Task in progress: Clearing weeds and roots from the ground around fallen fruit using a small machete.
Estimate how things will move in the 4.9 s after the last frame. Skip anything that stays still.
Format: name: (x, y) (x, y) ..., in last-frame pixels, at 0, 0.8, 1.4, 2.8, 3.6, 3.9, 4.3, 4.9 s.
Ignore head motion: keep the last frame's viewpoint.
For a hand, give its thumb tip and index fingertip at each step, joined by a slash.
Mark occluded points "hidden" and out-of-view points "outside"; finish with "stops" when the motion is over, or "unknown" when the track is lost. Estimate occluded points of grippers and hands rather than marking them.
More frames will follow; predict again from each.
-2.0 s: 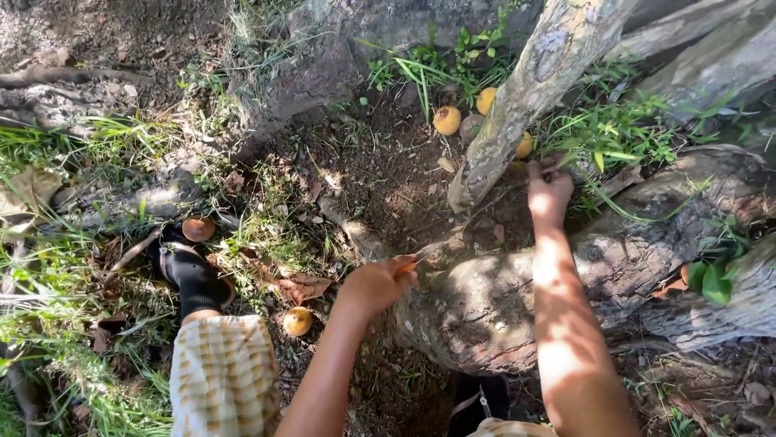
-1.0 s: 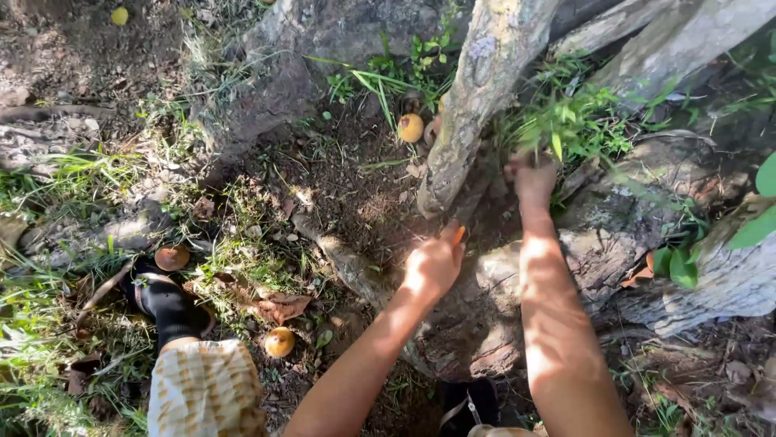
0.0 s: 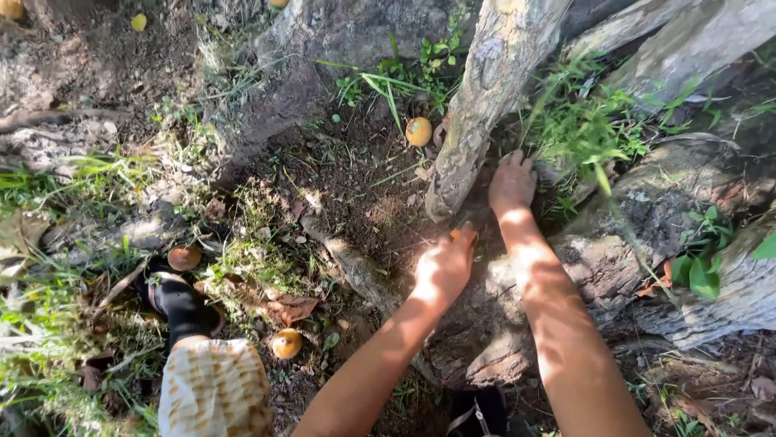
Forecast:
small machete with orange handle: (462, 226) (440, 244) (428, 257) (309, 275) (199, 334) (161, 355) (110, 382) (190, 368)
curled dry brown leaf: (289, 310) (289, 310) (289, 310) (289, 310) (289, 310) (264, 317) (129, 332) (69, 431)
clump of soil, roots and grass stalks: (514, 148) (519, 147) (457, 216) (353, 251) (235, 232) (193, 268) (126, 314) hidden
left hand: (471, 245)/(466, 219) (400, 267)/(418, 253) (413, 279)/(416, 268) (322, 314)/(321, 304) (162, 300)/(168, 295) (188, 398)/(203, 376) (107, 404)/(112, 389) (184, 385)/(186, 363)
right hand: (504, 171)/(511, 157) (511, 165)/(514, 161) (475, 223)/(471, 219) (387, 247)/(388, 241) (262, 272)/(268, 234) (189, 310)/(212, 236) (268, 345)/(277, 306) (224, 376)/(231, 370)

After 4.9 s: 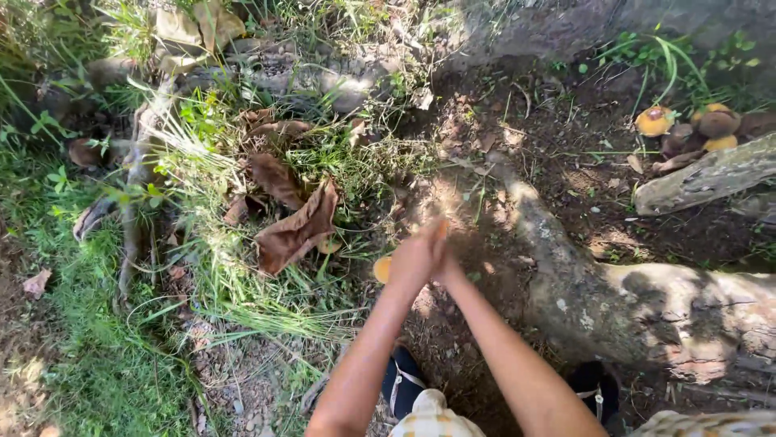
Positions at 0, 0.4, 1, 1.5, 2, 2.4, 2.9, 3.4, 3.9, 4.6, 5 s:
small machete with orange handle: (443, 223) (289, 211) (343, 250) (264, 246) (371, 241) (319, 203) (277, 243) (330, 240) (425, 278) (576, 258) outside
round yellow-orange fruit: (384, 269) (384, 269) (384, 269) (255, 254) (300, 238) stops
blemished yellow-orange fruit: (329, 244) (329, 244) (329, 244) (255, 214) (270, 201) (270, 201) (270, 201) (319, 214) (348, 191) stops
curled dry brown leaf: (297, 231) (269, 234) (179, 266) stops
broad dry brown leaf: (274, 178) (233, 162) (200, 168) (174, 172) stops
heap of cut grass and weeds: (255, 194) (251, 174) (188, 167) (209, 161) (217, 156) (217, 156) (220, 172) (239, 133) stops
left hand: (435, 238)/(433, 217) (300, 231)/(280, 214) (344, 281)/(333, 257) (271, 279)/(259, 259) (365, 268)/(356, 252) (314, 238)/(309, 217) (277, 274)/(266, 262) (329, 278)/(321, 259) (396, 320)/(397, 295) (545, 319)/(534, 268) outside
right hand: (414, 247)/(417, 245) (459, 218)/(470, 197) (400, 239)/(405, 205) (456, 240)/(455, 215) (460, 261)/(473, 229) (433, 249)/(433, 221) (353, 207)/(348, 209) (412, 192)/(408, 189) (474, 267)/(468, 253) outside outside

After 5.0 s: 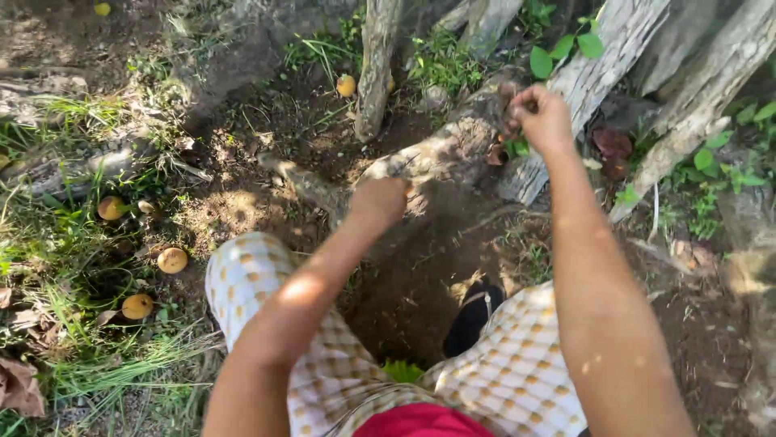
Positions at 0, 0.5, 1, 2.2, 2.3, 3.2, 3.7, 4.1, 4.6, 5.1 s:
small machete with orange handle: (415, 183) (463, 144) (471, 113) (452, 82) (452, 76) (432, 87) (411, 67) (401, 58) (429, 85) (428, 77)
bunch of leafy green weeds: (445, 63) (445, 63) (445, 63) (445, 63) (445, 63) (458, 65) (446, 71) (442, 85) (449, 70) (449, 77)
left hand: (394, 193)/(391, 194) (444, 162)/(439, 161) (454, 125)/(447, 129) (446, 88)/(446, 101) (447, 84)/(445, 99) (426, 95)/(422, 101) (405, 71)/(402, 82) (398, 67)/(391, 70) (418, 98)/(414, 103) (419, 93)/(419, 95)
right hand: (516, 107)/(517, 102) (533, 96)/(536, 91) (545, 118)/(547, 115) (475, 88)/(481, 71) (478, 79)/(483, 62) (455, 97)/(454, 88) (423, 107)/(413, 94) (409, 103)/(407, 105) (476, 79)/(479, 72) (462, 95)/(462, 95)

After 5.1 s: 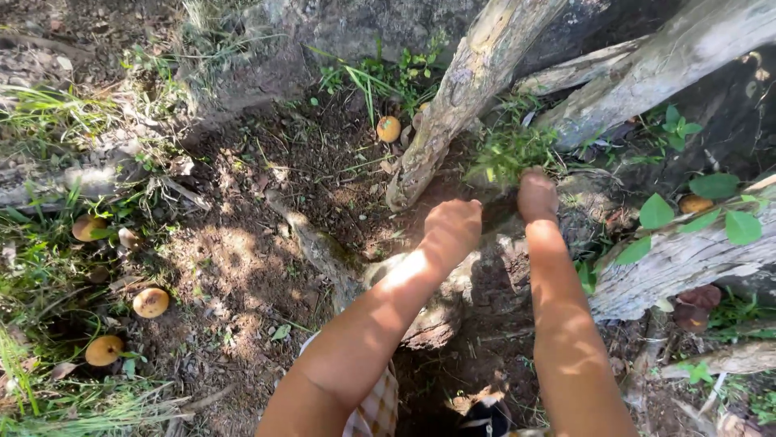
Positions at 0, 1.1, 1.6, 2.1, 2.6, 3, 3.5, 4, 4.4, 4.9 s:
small machete with orange handle: (487, 202) (460, 176) (472, 203) (482, 232) (471, 193) (480, 210) (475, 211) (489, 214) (515, 210) (527, 199)
bunch of leafy green weeds: (515, 151) (491, 148) (507, 162) (644, 183) (540, 162) (526, 161) (518, 170) (535, 151) (539, 161) (552, 159)
left hand: (469, 223)/(468, 223) (448, 194)/(448, 184) (467, 211)/(458, 216) (480, 238)/(470, 229) (459, 198)/(453, 205) (457, 208)/(453, 211) (459, 231)/(453, 233) (483, 222)/(469, 224) (500, 224)/(492, 227) (513, 212)/(506, 219)
right hand: (528, 184)/(528, 181) (518, 144)/(516, 139) (556, 158)/(547, 160) (652, 191)/(642, 208) (497, 220)/(497, 195) (505, 194)/(504, 183) (484, 213)/(480, 209) (533, 175)/(536, 165) (553, 174)/(564, 155) (565, 171)/(574, 167)

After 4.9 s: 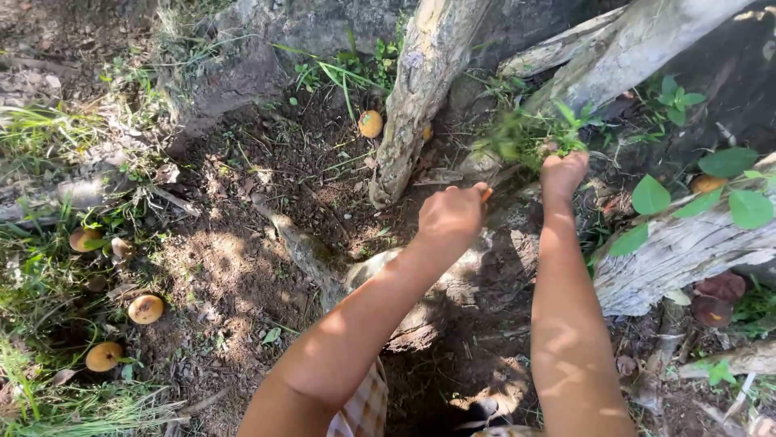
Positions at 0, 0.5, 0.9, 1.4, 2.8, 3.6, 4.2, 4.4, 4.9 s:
small machete with orange handle: (497, 183) (485, 185) (459, 157) (490, 195) (482, 174) (464, 174) (440, 182) (445, 185) (448, 160)
bunch of leafy green weeds: (540, 136) (499, 144) (572, 132) (569, 129) (556, 130) (532, 128) (461, 154) (472, 141) (502, 122)
left hand: (481, 199)/(477, 206) (475, 202)/(464, 215) (452, 180)/(446, 183) (472, 212)/(473, 207) (462, 193)/(465, 193) (454, 186)/(449, 190) (434, 192)/(429, 189) (435, 196)/(425, 194) (440, 178)/(434, 163)
right hand: (554, 147)/(562, 143) (521, 171)/(521, 139) (552, 137)/(559, 134) (550, 130)/(561, 122) (549, 134)/(548, 129) (532, 137)/(532, 126) (491, 162)/(480, 138) (497, 150)/(489, 121) (519, 136)/(515, 138)

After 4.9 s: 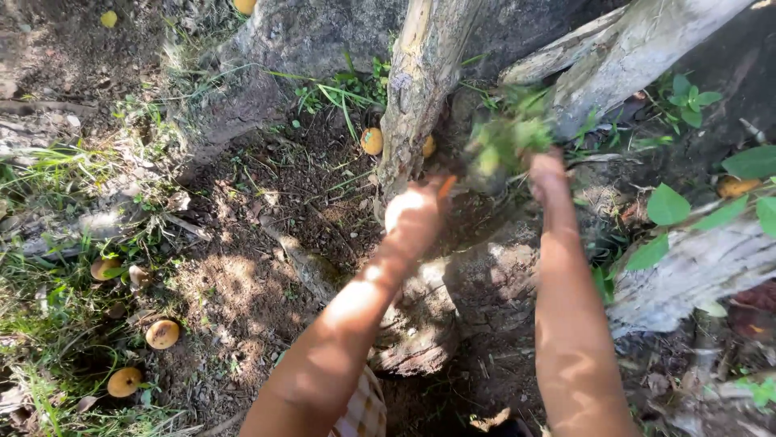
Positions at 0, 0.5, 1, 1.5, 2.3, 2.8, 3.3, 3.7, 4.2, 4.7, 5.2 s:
small machete with orange handle: (455, 177) (463, 187) (442, 188) (449, 178) (472, 188) (481, 194) (452, 175) (465, 199) (474, 192) (475, 173) (518, 206)
bunch of leafy green weeds: (512, 136) (501, 147) (473, 147) (618, 106) (565, 135) (508, 143) (490, 155) (557, 130) (490, 156) (512, 130) (662, 91)
left hand: (447, 196)/(442, 181) (445, 203)/(442, 203) (429, 205)/(428, 207) (447, 198)/(446, 189) (466, 196)/(455, 197) (476, 195)/(471, 199) (453, 184)/(445, 190) (456, 205)/(450, 197) (461, 204)/(461, 197) (467, 200)/(462, 187) (509, 218)/(502, 216)
right hand: (529, 150)/(525, 151) (523, 153)/(523, 147) (492, 151)/(487, 136) (592, 120)/(593, 111) (539, 143)/(541, 132) (538, 137)/(535, 139) (524, 170)/(522, 145) (531, 154)/(530, 148) (511, 189)/(520, 146) (545, 159)/(543, 141) (634, 123)/(644, 113)

